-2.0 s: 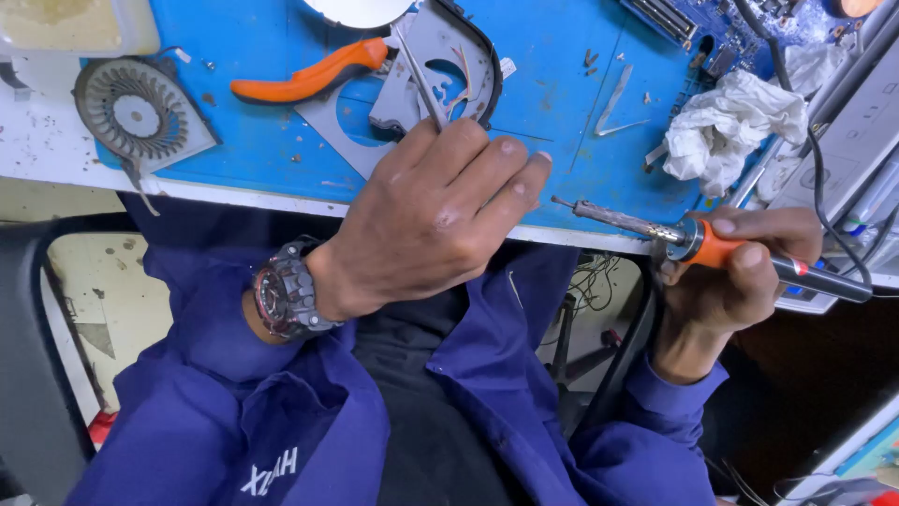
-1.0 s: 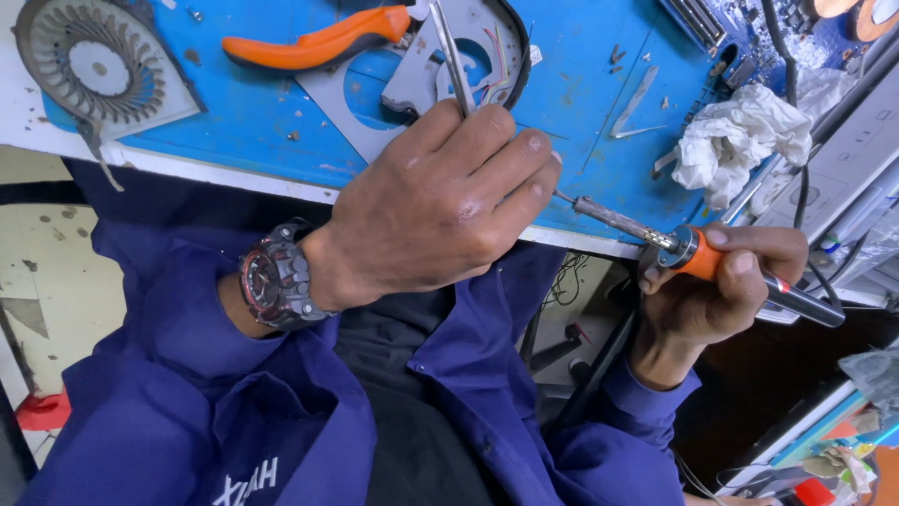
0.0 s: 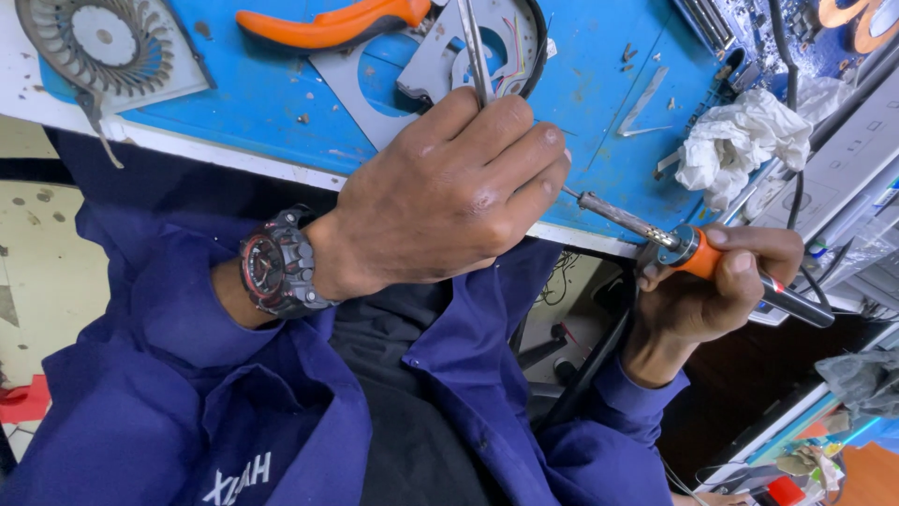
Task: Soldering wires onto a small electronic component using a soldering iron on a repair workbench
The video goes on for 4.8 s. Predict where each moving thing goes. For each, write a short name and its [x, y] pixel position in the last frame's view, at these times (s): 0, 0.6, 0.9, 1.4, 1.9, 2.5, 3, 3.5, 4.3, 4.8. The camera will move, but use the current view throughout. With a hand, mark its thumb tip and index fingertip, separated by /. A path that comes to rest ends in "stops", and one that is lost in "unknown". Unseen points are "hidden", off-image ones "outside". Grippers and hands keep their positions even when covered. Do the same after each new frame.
right hand: [738, 252]/[717, 255] [737, 254]/[720, 253] [737, 250]/[718, 251] [738, 252]/[723, 254] [736, 251]/[721, 250] [730, 252]/[719, 253] [737, 252]/[725, 253] [731, 252]/[722, 254] [712, 261]/[718, 248] [703, 265]/[716, 250]

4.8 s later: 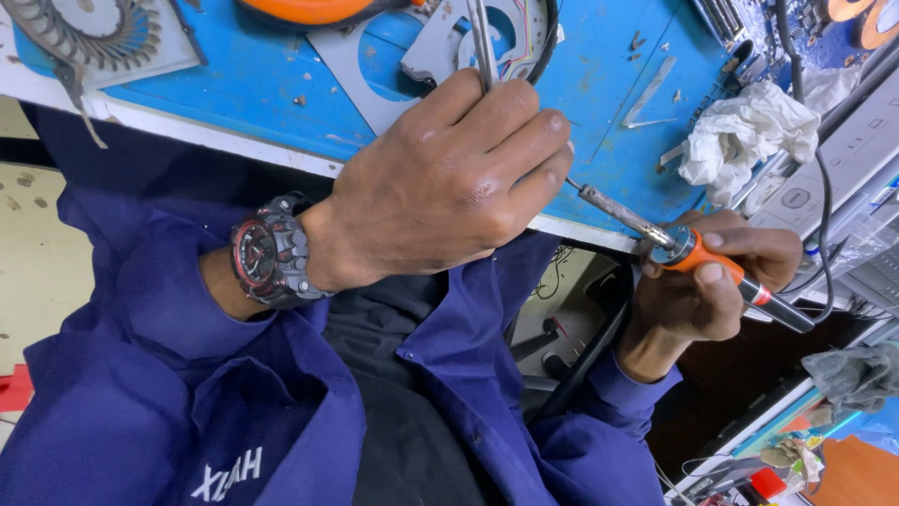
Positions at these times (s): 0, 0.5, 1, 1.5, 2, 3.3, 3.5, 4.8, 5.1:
orange and black soldering iron: [690, 252] [697, 250] [698, 249] [695, 248] [698, 247] [699, 247] [699, 247] [713, 252] [713, 251]
right hand: [703, 262]/[717, 246] [745, 247]/[721, 250] [740, 246]/[721, 246] [734, 245]/[723, 247] [739, 245]/[722, 245] [740, 246]/[725, 248] [735, 245]/[724, 247] [761, 257]/[741, 254] [751, 251]/[731, 250]

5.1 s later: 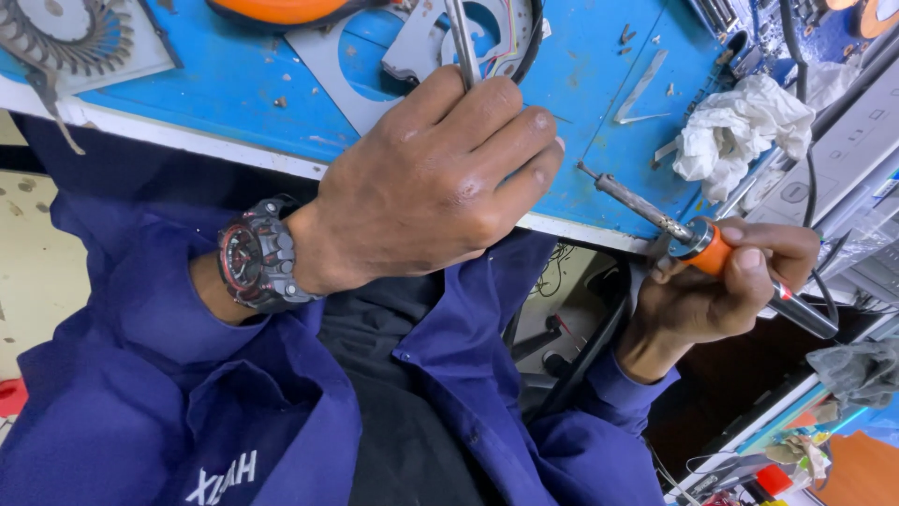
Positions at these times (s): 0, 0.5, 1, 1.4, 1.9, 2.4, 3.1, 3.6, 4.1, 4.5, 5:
orange and black soldering iron: [708, 249] [699, 246] [694, 245] [716, 246] [721, 238] [700, 227] [698, 221] [701, 220] [689, 228] [677, 213] [669, 214]
left hand: [538, 124]/[528, 141] [545, 129]/[525, 139] [537, 127]/[522, 140] [540, 127]/[521, 141] [544, 128]/[521, 139] [547, 131]/[519, 138] [541, 126]/[505, 149] [536, 128]/[512, 142] [532, 125]/[502, 152] [544, 127]/[501, 151] [543, 129]/[510, 139]
right hand: [747, 248]/[727, 247] [710, 270]/[730, 249] [707, 271]/[722, 245] [770, 252]/[746, 242] [768, 241]/[752, 237] [757, 237]/[720, 219] [773, 242]/[724, 216] [773, 243]/[733, 214] [713, 246]/[721, 223] [673, 244]/[705, 227] [664, 244]/[692, 223]

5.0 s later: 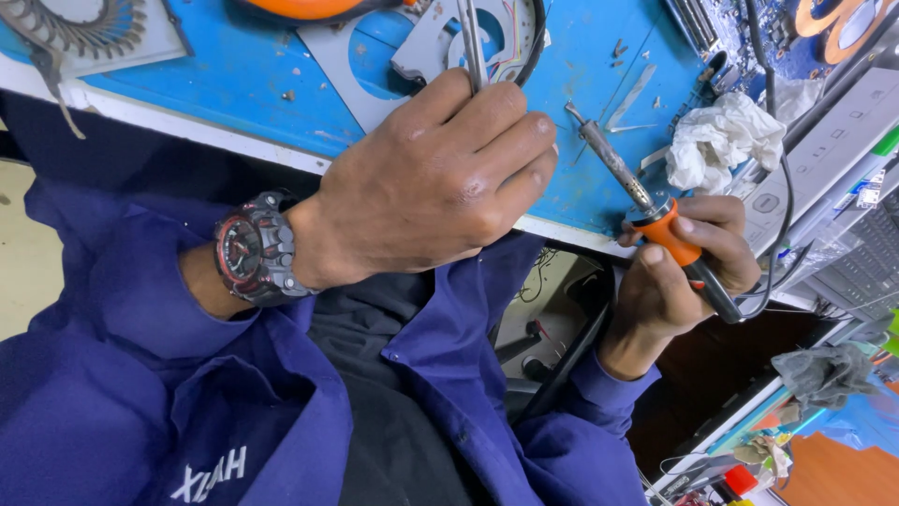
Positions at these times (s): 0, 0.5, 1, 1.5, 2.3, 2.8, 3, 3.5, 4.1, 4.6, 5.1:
orange and black soldering iron: [657, 221] [675, 228] [682, 228] [686, 227] [672, 229] [665, 227] [665, 228] [664, 227] [689, 231] [722, 252] [713, 250]
right hand: [652, 248]/[678, 230] [730, 243]/[697, 222] [757, 247]/[701, 221] [750, 242]/[714, 226] [679, 255]/[701, 240] [663, 250]/[692, 241] [665, 250]/[692, 240] [662, 252]/[688, 240] [707, 259]/[722, 237] [756, 271]/[740, 242] [767, 259]/[742, 244]

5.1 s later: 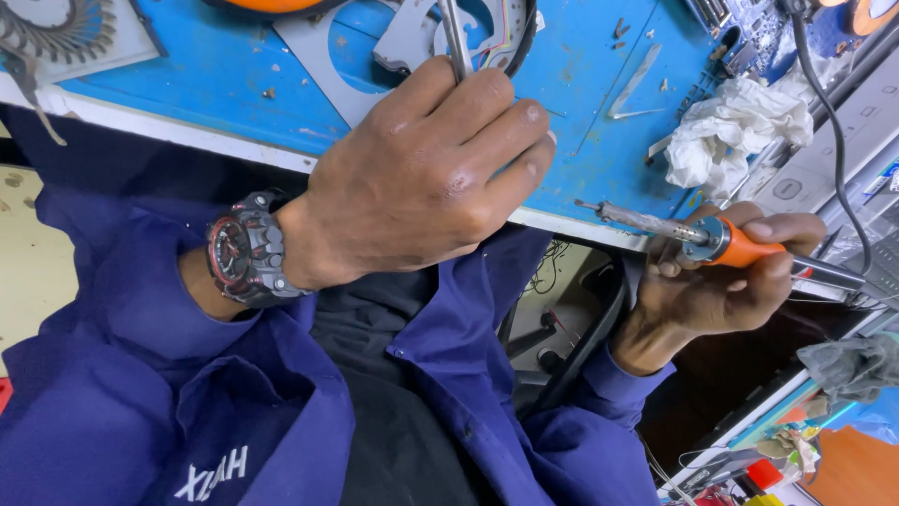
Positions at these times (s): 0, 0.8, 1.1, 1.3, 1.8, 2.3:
orange and black soldering iron: [722, 243] [692, 231] stops
left hand: [539, 125]/[516, 139] [543, 120]/[510, 133] [539, 114]/[493, 143] [541, 114]/[493, 145] [538, 111]/[491, 150] [535, 109]/[486, 153]
right hand: [780, 253]/[754, 237] [722, 249]/[716, 224] [719, 254]/[719, 230] stops

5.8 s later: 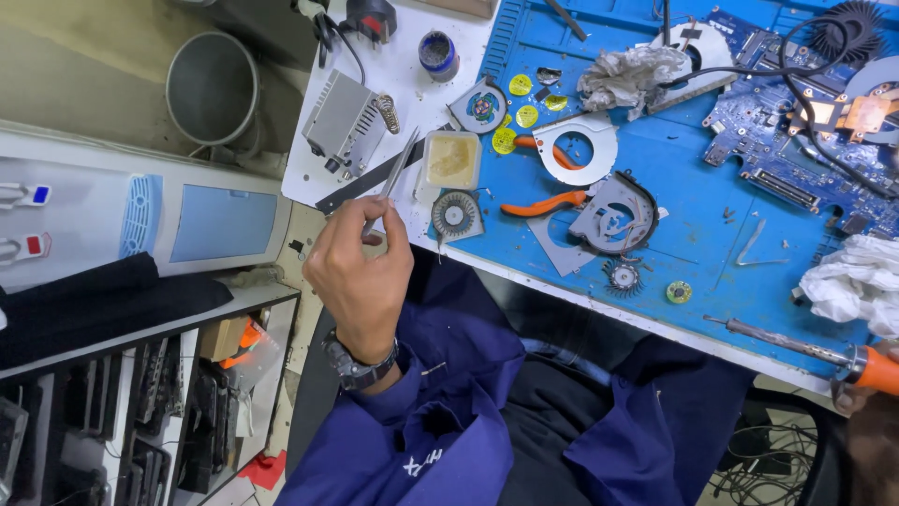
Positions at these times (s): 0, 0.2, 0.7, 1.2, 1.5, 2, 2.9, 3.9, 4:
orange and black soldering iron: [860, 367] [870, 371] outside outside outside stops
metal tweezers: [398, 169] [403, 155] [428, 159] stops
small round yellow-green motor board: [678, 292] [678, 292] [678, 292] [678, 292] [678, 292] [685, 296] [694, 247] stops
left hand: [379, 204]/[384, 220] [383, 194]/[388, 198] [451, 207]/[449, 202] [655, 247]/[644, 229] [668, 251]/[657, 235] [692, 305]/[675, 288] [634, 219]/[652, 223] [646, 222]/[652, 218] [644, 223]/[650, 217]
right hand: outside/[885, 352] outside/[892, 356] outside outside outside outside outside outside outside

